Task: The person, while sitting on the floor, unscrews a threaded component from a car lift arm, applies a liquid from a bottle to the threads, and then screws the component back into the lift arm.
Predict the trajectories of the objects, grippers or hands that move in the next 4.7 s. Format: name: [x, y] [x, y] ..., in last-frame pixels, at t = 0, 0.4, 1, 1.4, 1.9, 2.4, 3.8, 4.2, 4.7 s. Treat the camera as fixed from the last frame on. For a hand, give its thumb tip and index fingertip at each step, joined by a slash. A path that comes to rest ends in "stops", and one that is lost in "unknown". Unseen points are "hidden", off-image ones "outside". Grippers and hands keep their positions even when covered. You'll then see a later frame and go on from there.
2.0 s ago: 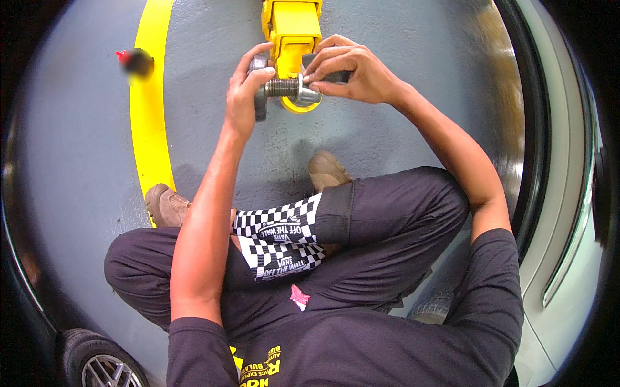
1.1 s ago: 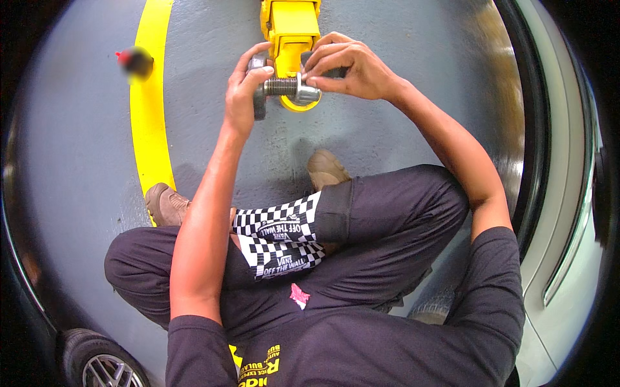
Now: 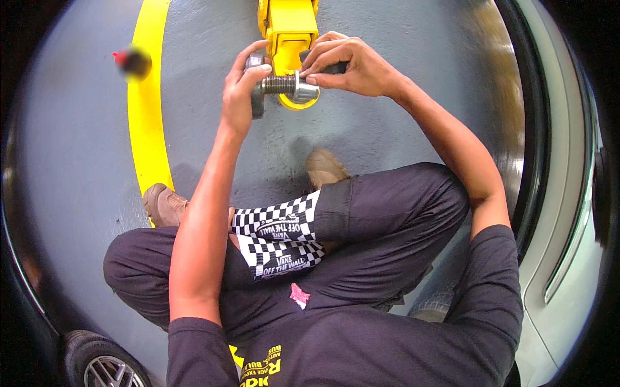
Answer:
dark folded sandpaper: [331, 67] [332, 65] [331, 72] [329, 63] [323, 69] [321, 58] [320, 63] [318, 59] [322, 58]
right hand: [313, 83]/[307, 74] [312, 83]/[308, 75] [320, 87]/[308, 79] [310, 78]/[306, 65] [306, 79]/[309, 68] [302, 70]/[300, 49] [303, 72]/[306, 61] [304, 70]/[308, 62] [307, 63]/[311, 55]

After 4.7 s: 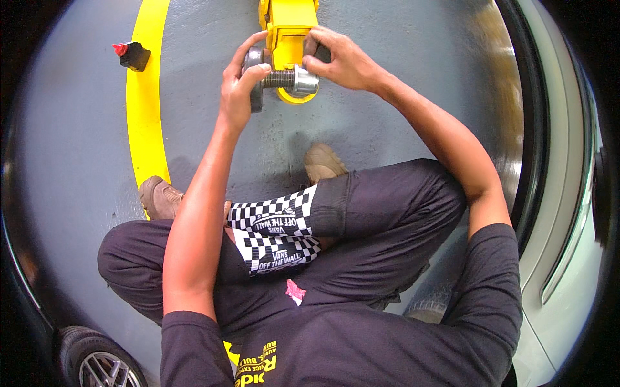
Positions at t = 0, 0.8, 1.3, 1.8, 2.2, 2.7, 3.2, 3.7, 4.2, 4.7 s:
dark folded sandpaper: [321, 53] [323, 58] [329, 51] [321, 60] [320, 66] [324, 52] [319, 52] [312, 67] [321, 49] [333, 44]
left hand: [264, 68]/[265, 35] [266, 67]/[268, 35] [258, 51]/[270, 63] [257, 61]/[268, 44] [259, 58]/[268, 44] [257, 55]/[268, 41] [259, 55]/[270, 43] [260, 67]/[266, 41] [259, 70]/[264, 36] [269, 68]/[256, 32]
right hand: [306, 58]/[310, 50] [304, 69]/[308, 59] [312, 56]/[317, 47] [302, 70]/[303, 59] [307, 78]/[300, 58] [304, 62]/[306, 49] [298, 60]/[304, 50] [297, 67]/[300, 57] [301, 57]/[306, 47] [311, 54]/[318, 37]

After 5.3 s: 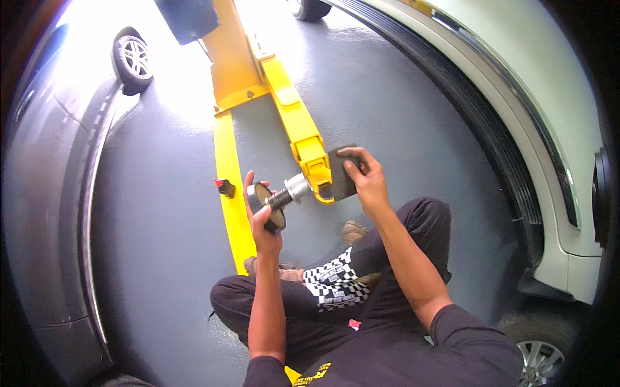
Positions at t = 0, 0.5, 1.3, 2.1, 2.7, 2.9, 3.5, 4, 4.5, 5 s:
round black lift pad with threaded shaft and silver sleeve: [278, 199] [277, 228] [281, 222] [286, 220] [278, 223] [279, 223] [288, 224] [286, 224] [288, 226] [276, 225]
dark folded sandpaper: [342, 172] [297, 219] [298, 218] [303, 207] [302, 217] [304, 214] [305, 210] [301, 209] [307, 214] [305, 219]
left hand: [271, 210]/[255, 175] [281, 242]/[247, 209] [282, 234]/[254, 202] [287, 227]/[259, 203] [261, 234]/[250, 209] [265, 234]/[251, 209] [280, 235]/[261, 204] [270, 232]/[259, 206] [276, 234]/[260, 206] [258, 234]/[254, 210]
right hand: [344, 163]/[341, 155] [291, 216]/[294, 208] [292, 205]/[294, 199] [300, 201]/[300, 195] [306, 206]/[311, 197] [305, 209]/[310, 198] [299, 204]/[304, 200] [296, 205]/[299, 200] [300, 209]/[305, 205] [305, 219]/[307, 214]

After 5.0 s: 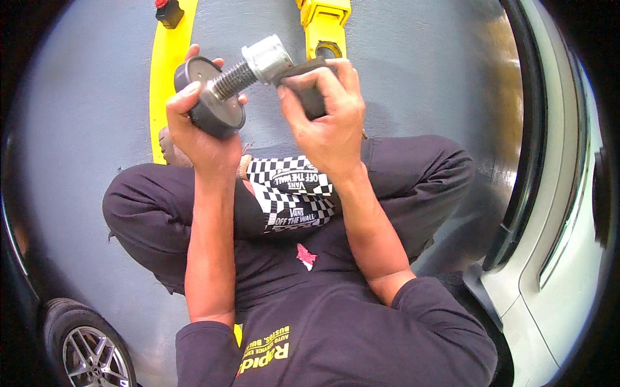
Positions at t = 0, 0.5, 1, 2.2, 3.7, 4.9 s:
round black lift pad with threaded shaft and silver sleeve: [232, 82] [245, 82] [217, 79] [182, 76] [246, 89] [244, 89]
dark folded sandpaper: [308, 89] [309, 70] [284, 82] [258, 83] stops
black oil bottle with red nozzle: [170, 14] [170, 14] [170, 14] outside [373, 16] [374, 9]
left hand: [193, 95]/[199, 49] [205, 93]/[201, 44] [172, 90]/[180, 57] [152, 103]/[141, 53] [227, 117]/[196, 47] [225, 114]/[197, 49]
right hand: [291, 87]/[298, 79] [282, 67]/[289, 56] [286, 74]/[282, 68] [262, 6]/outside [365, 56]/[352, 37] [363, 57]/[343, 48]

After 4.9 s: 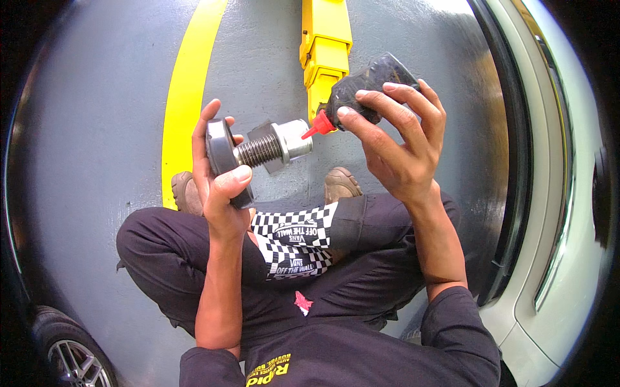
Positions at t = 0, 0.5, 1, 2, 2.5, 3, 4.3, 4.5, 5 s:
round black lift pad with threaded shaft and silver sleeve: [256, 152] [257, 151] [256, 151] [249, 148] [247, 145] [242, 145] [246, 149] [255, 150] [258, 153]
black oil bottle with red nozzle: [368, 92] [369, 91] [370, 91] [289, 87] [284, 100] stops
left hand: [240, 176]/[214, 106] [245, 178]/[214, 104] [244, 179]/[213, 105] [227, 168]/[208, 104] [224, 165]/[203, 103] [221, 166]/[201, 104] [220, 166]/[207, 107] [227, 166]/[211, 104] [232, 172]/[219, 105]
right hand: [359, 124]/[342, 119] [357, 128]/[343, 119] [360, 125]/[345, 115] [283, 94]/[290, 74] [289, 108]/[293, 86] [374, 87]/[384, 94] [313, 177]/[290, 144] [308, 171]/[288, 132] [307, 174]/[291, 130]

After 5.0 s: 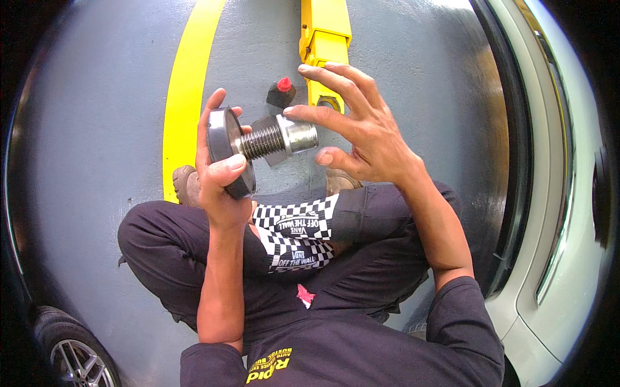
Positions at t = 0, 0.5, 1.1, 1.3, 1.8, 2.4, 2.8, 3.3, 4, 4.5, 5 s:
round black lift pad with threaded shaft and silver sleeve: [260, 143] [251, 142] [246, 141] [252, 142] [254, 144] [250, 142] [260, 146] [250, 145] [247, 141] [255, 144] [266, 145]
left hand: [234, 162]/[221, 98] [219, 155]/[212, 97] [210, 154]/[209, 99] [220, 158]/[213, 97] [232, 174]/[211, 93] [228, 170]/[211, 94] [237, 178]/[213, 94] [218, 166]/[210, 98] [216, 153]/[210, 102] [225, 157]/[217, 100] [240, 168]/[226, 97]
right hand: [308, 164]/[292, 121] [312, 186]/[290, 143] [308, 186]/[288, 156] [311, 172]/[292, 130] [348, 93]/[294, 122] [303, 167]/[294, 124] [353, 92]/[304, 108] [309, 185]/[293, 139] [284, 203]/[291, 143] [292, 180]/[297, 129] [310, 130]/[305, 108]

